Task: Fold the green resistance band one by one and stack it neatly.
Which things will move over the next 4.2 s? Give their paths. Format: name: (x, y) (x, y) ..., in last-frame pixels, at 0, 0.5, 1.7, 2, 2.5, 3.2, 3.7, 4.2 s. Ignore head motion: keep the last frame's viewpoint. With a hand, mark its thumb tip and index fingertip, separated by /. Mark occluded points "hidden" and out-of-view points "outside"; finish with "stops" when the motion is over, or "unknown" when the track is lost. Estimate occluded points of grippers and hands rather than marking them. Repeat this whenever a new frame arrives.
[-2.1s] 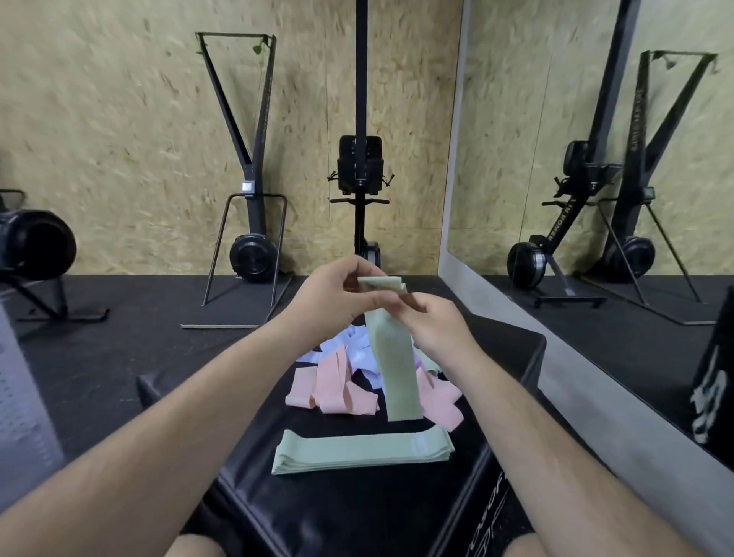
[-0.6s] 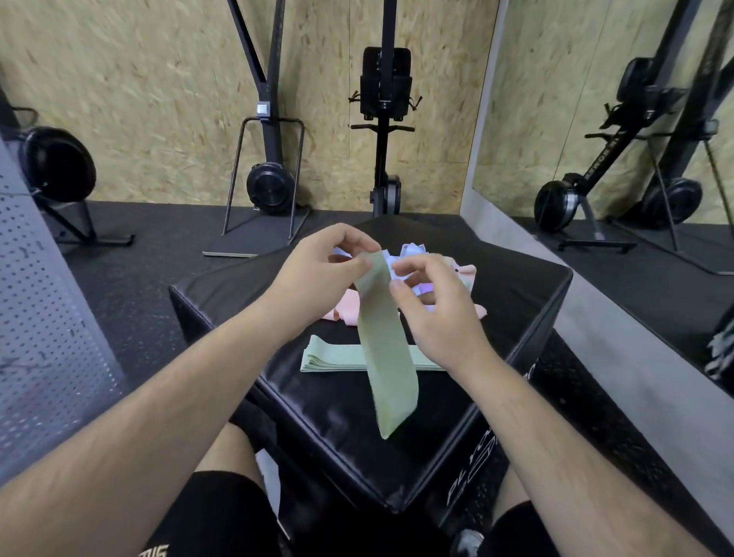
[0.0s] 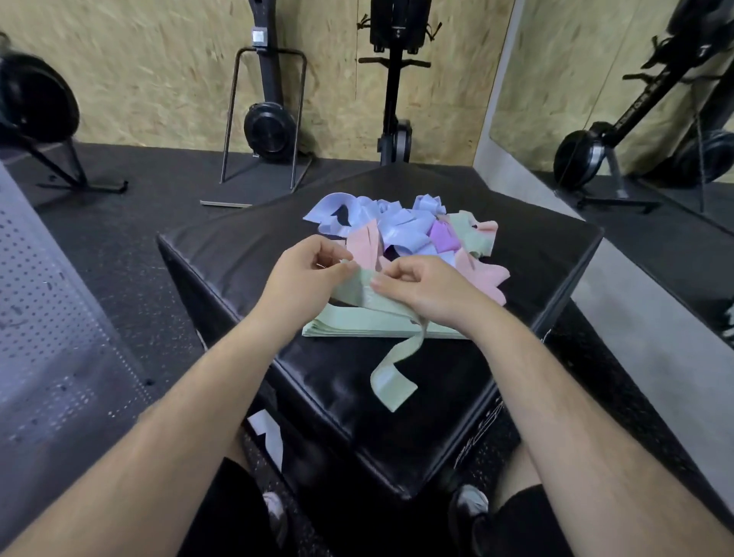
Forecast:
green resistance band: (404, 319) (406, 327) (416, 330) (415, 320) (397, 326) (407, 324) (402, 320) (359, 319)
left hand: (355, 263)/(351, 261) (332, 288)/(328, 287) (345, 312)/(338, 301) (351, 313)/(339, 299) (355, 314)/(338, 292) (391, 318)/(380, 297) (393, 320)/(379, 295) (424, 323)/(415, 298)
right hand: (372, 280)/(382, 293) (356, 299)/(373, 309) (356, 307)/(374, 313) (373, 302)/(400, 307) (382, 314)/(407, 313) (403, 310)/(422, 314) (421, 309)/(436, 310) (424, 310)/(441, 312)

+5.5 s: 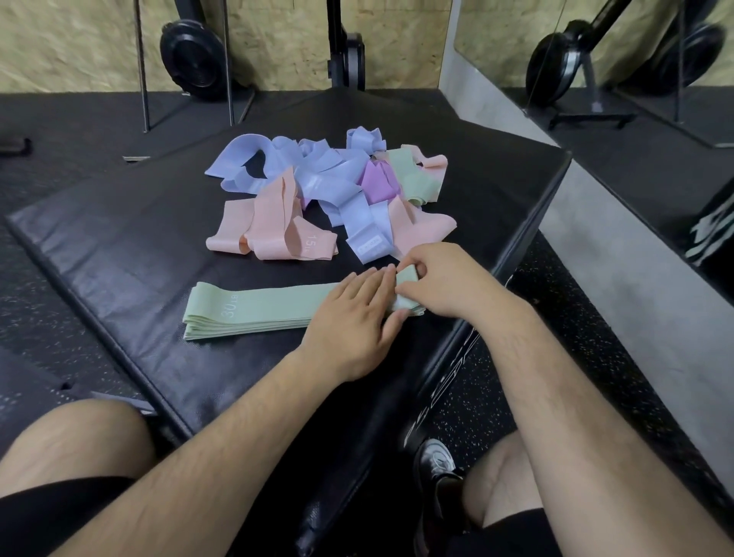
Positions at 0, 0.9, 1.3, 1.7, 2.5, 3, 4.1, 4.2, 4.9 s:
green resistance band: (298, 302) (333, 305) (333, 305) (333, 305) (333, 305) (333, 305) hidden hidden hidden
green resistance band: (413, 176) (413, 176) (413, 176) (409, 170) (441, 69) (352, 158) (331, 322) (328, 324) (326, 326)
left hand: (399, 309)/(384, 274) (413, 256)/(410, 227) (422, 201)/(416, 204) (415, 198)/(411, 209) outside outside (230, 275)/(223, 274) (227, 274)/(222, 267) (214, 282)/(212, 285)
right hand: (404, 283)/(404, 281) (430, 237)/(415, 229) (438, 205)/(423, 200) (429, 207)/(416, 204) outside outside (245, 280)/(272, 291) (242, 281)/(269, 290) (231, 292)/(258, 295)

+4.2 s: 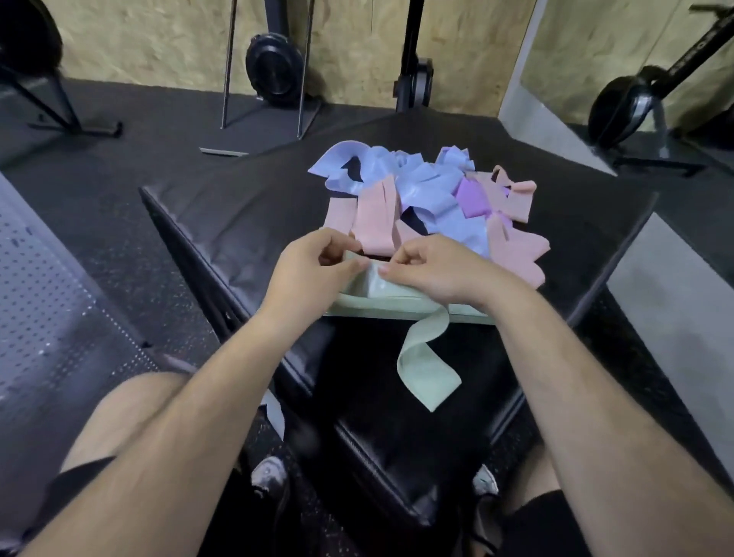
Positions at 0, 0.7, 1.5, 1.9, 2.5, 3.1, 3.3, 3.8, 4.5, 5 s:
green resistance band: (427, 322) (416, 322) (415, 319) (433, 308) (420, 303) (422, 302) (422, 300) (417, 298) (445, 300) (445, 299)
left hand: (364, 260)/(362, 253) (335, 266)/(335, 269) (348, 280)/(344, 267) (352, 283)/(345, 268) (358, 285)/(342, 265) (389, 288)/(380, 266) (398, 292)/(382, 265) (402, 292)/(382, 262) (441, 297)/(428, 268) (440, 296)/(430, 268)
right hand: (377, 268)/(393, 280) (350, 278)/(370, 285) (355, 277)/(372, 289) (373, 284)/(392, 287) (389, 292)/(422, 289) (406, 284)/(426, 292) (413, 285)/(439, 290) (434, 291)/(460, 296) (439, 287)/(467, 294) (468, 294)/(483, 293)

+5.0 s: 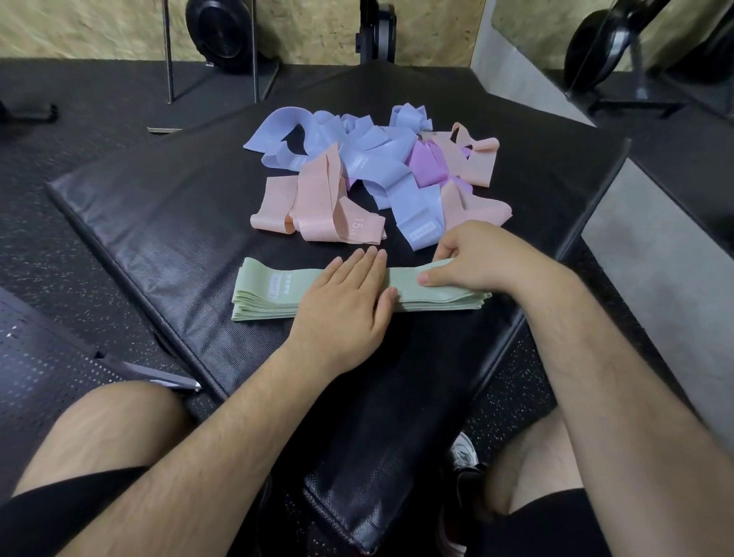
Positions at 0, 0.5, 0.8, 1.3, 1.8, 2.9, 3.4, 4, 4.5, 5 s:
green resistance band: (399, 284) (340, 284) (342, 285) (343, 285) hidden hidden hidden hidden hidden hidden
stack of green resistance bands: (298, 301) (298, 301) (298, 301) (298, 301) (298, 301) (365, 291) (370, 308) (370, 316) (364, 312) (356, 313)
left hand: (386, 285)/(376, 252) (423, 288)/(416, 255) (423, 290)/(419, 257) (424, 291)/(423, 262) (418, 278)/(415, 256) (359, 294)/(353, 268) (365, 317)/(352, 294) (271, 325)/(263, 306) (271, 328)/(267, 301) (256, 324)/(244, 308)
right hand: (418, 279)/(436, 276) (437, 275)/(435, 276) (454, 273)/(448, 257) (462, 282)/(452, 272) (426, 259)/(416, 243) (390, 303)/(377, 274) (411, 334)/(394, 288) (461, 326)/(458, 309) (459, 318)/(460, 293) (453, 311)/(458, 293)

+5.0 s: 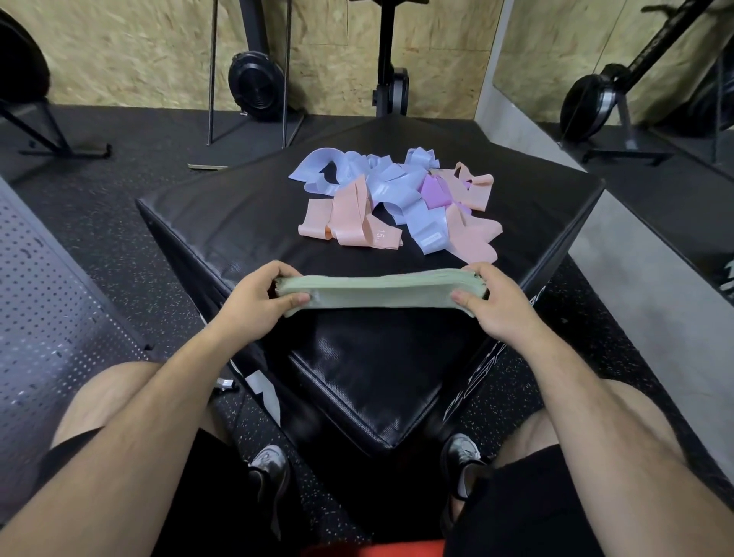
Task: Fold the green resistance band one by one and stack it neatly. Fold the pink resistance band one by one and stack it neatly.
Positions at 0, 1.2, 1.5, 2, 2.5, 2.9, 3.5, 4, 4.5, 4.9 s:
stack of green resistance bands: (381, 291) (227, 186) (226, 187) (222, 191) stops
pink resistance band: (382, 232) (382, 232) (382, 232) (382, 232) (382, 232) (382, 232) (370, 227) (362, 210) (369, 207) (384, 224)
left hand: (308, 294)/(302, 281) (175, 200)/(159, 205) (177, 197)/(163, 202) (183, 199)/(151, 195) (235, 206)/(236, 202) (310, 218)/(317, 201) (350, 242)/(358, 223) (351, 208)/(355, 203) (361, 200)/(350, 177) (380, 219)/(373, 214)
right hand: (454, 292)/(458, 278) (279, 164)/(295, 147) (276, 168)/(286, 152) (272, 175)/(273, 162) (243, 197)/(236, 189) (318, 204)/(313, 189) (366, 243)/(362, 235) (366, 208)/(363, 210) (381, 187)/(380, 189) (390, 192)/(392, 196)

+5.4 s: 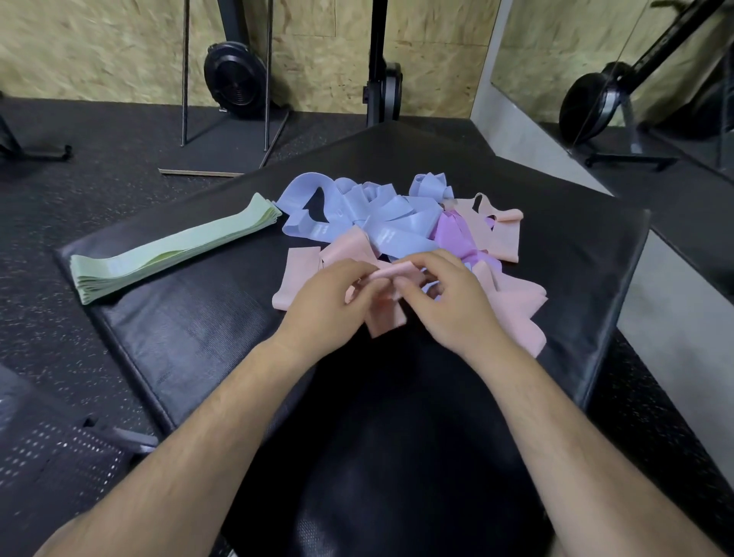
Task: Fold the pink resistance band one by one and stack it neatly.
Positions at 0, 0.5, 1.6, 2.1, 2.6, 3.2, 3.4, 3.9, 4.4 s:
pink resistance band: (387, 296) (381, 303) (376, 171) outside outside (419, 434) (393, 416) (340, 422) (360, 418)
left hand: (380, 279)/(386, 281) (383, 275)/(387, 264) (361, 36)/(353, 41) unknown
right hand: (400, 282)/(398, 274) (401, 247)/(400, 287) (406, 88)/(392, 89) (475, 116)/(451, 181) (377, 474)/(396, 479) (352, 397)/(379, 403) (326, 387)/(353, 391) (301, 391)/(333, 390) (326, 400)/(357, 401)

